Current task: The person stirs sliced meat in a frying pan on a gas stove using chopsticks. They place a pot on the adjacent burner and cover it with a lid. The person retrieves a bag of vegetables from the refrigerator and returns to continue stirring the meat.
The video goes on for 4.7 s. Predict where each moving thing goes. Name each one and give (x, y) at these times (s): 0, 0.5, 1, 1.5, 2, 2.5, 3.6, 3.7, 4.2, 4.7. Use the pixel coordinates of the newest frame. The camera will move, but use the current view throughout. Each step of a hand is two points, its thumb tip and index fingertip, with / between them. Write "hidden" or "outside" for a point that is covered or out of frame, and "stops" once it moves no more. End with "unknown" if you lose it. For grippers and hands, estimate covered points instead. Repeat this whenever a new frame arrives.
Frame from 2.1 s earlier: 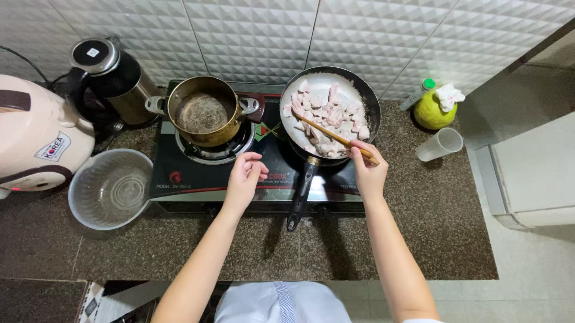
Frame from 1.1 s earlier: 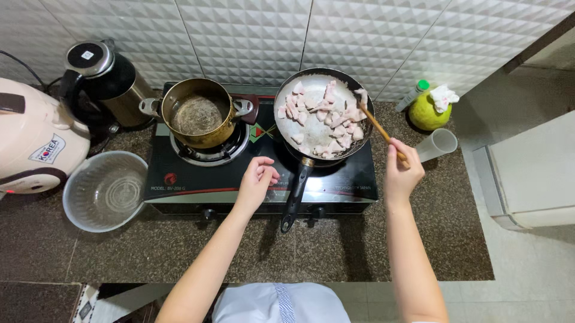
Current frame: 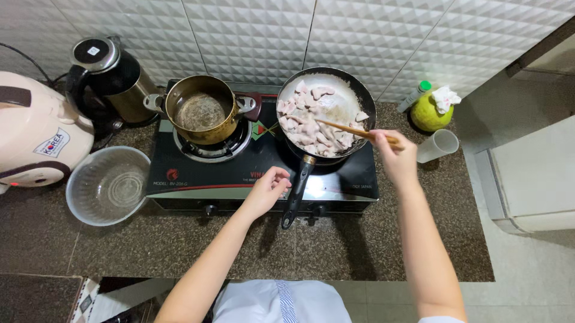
wooden chopsticks: (358, 132) (343, 123) (387, 141) (361, 141) (375, 124) (389, 139) (382, 139) (390, 136) (342, 144) (358, 114)
left hand: (286, 182)/(287, 178) (287, 185)/(287, 182) (288, 187)/(288, 185) (288, 189)/(289, 186) (282, 190)/(283, 188) (281, 190)/(282, 189) (280, 191)/(281, 189) (279, 190)/(280, 188) (281, 193)/(284, 192) (279, 196)/(282, 194)
right hand: (382, 134)/(377, 131) (354, 130)/(352, 126) (405, 131)/(398, 137) (385, 139)/(380, 139) (395, 130)/(390, 128) (415, 135)/(416, 126) (409, 140)/(405, 136) (416, 140)/(412, 135) (362, 143)/(359, 141) (367, 122)/(367, 118)

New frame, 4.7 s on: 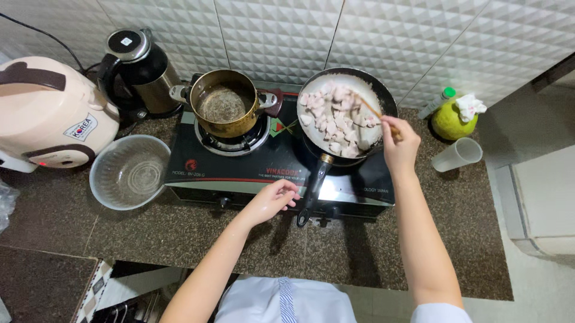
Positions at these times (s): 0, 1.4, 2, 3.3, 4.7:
wooden chopsticks: (376, 114) (162, 155) stops
black stove knob: (225, 202) (225, 202) (221, 189) (206, 204) (206, 204)
sliced meat: (337, 117) (314, 124) stops
left hand: (292, 193)/(295, 191) (108, 313)/(101, 303) (134, 304)/(130, 293) outside outside
right hand: (385, 123)/(386, 118) (181, 213)/(183, 200) (228, 181)/(219, 184) (166, 304)/(165, 306) outside

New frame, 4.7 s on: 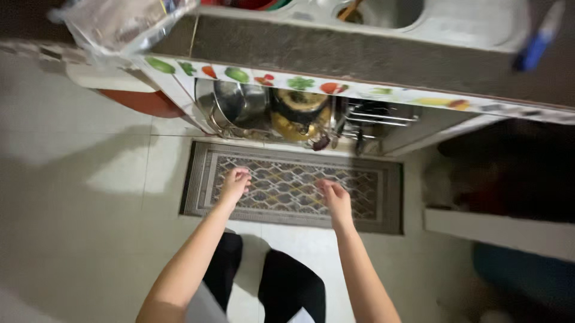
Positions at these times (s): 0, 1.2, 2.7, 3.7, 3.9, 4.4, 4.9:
glass pot lid with brown handle: hidden hidden (504, 260) outside outside outside outside
left hand: (249, 177)/(249, 173) (247, 119)/(243, 119) (467, 249)/(473, 231) outside outside outside outside
right hand: (327, 186)/(321, 186) (301, 176)/(300, 176) (495, 279)/(482, 268) outside outside outside outside

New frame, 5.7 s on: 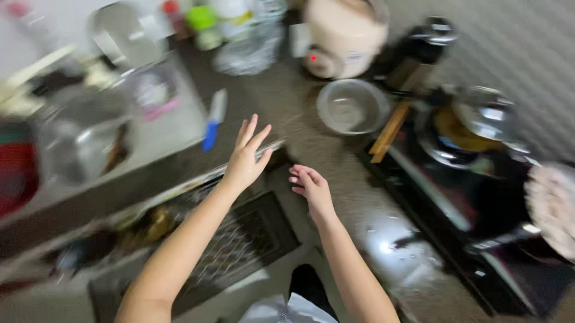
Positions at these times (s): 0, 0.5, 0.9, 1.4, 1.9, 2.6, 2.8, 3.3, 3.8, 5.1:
wooden chopsticks: (389, 132) (389, 132) (389, 132) (389, 132) (389, 132) (389, 132) (389, 132) (389, 132) (389, 132) (497, 164)
metal lid with black knob: (174, 254) (174, 254) (174, 254) (171, 254) (148, 235) (138, 233) (138, 233) hidden hidden hidden
left hand: (271, 151)/(270, 127) (78, 296)/(58, 279) (80, 319)/(66, 313) (113, 280)/(105, 277) (117, 274)/(109, 271) (135, 265)/(131, 260) (172, 248)/(169, 241) (283, 259)/(286, 243) (358, 235)/(359, 216) (462, 172)/(452, 189)
right hand: (302, 172)/(295, 168) (172, 262)/(172, 255) (157, 277)/(160, 268) (154, 274)/(149, 259) (130, 237)/(139, 226) (145, 273)/(137, 262) (179, 262)/(171, 251) (303, 275)/(306, 261) (423, 285)/(437, 274) (484, 175)/(489, 163)

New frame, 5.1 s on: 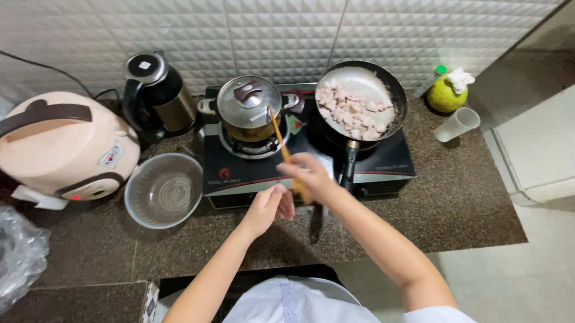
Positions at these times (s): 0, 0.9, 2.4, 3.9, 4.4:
wooden chopsticks: (287, 154) (419, 99) (418, 111) (406, 119) (405, 99)
sliced meat: (350, 109) (369, 95) (369, 100) (360, 96) (360, 98)
left hand: (278, 187)/(288, 201) (353, 186)/(344, 164) (353, 186)/(344, 173) stops
right hand: (291, 174)/(283, 166) (421, 109)/(420, 103) (424, 117)/(421, 112) (413, 116)/(408, 115) (406, 100)/(402, 96)

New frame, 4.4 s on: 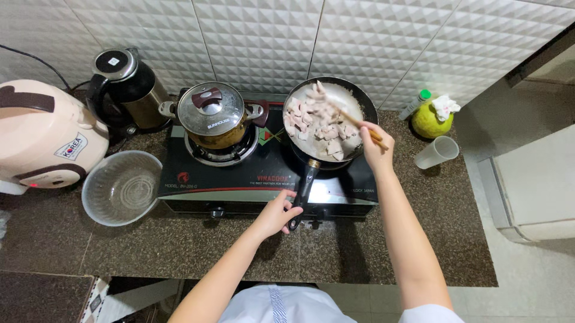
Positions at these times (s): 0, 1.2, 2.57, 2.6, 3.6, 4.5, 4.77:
wooden chopsticks: (361, 128) (364, 134) (364, 148) (367, 147) (323, 148) (155, 177) (149, 175)
left hand: (301, 210)/(296, 197) (299, 211)/(294, 197) (300, 212)/(295, 198) (300, 212)/(295, 198) (228, 213)/(232, 205) (141, 209)/(143, 202) (115, 227)/(116, 219)
right hand: (365, 129)/(361, 124) (374, 131)/(367, 130) (368, 150)/(364, 146) (371, 149)/(367, 145) (331, 153)/(329, 148) (196, 206)/(185, 197) (168, 205)/(150, 187)

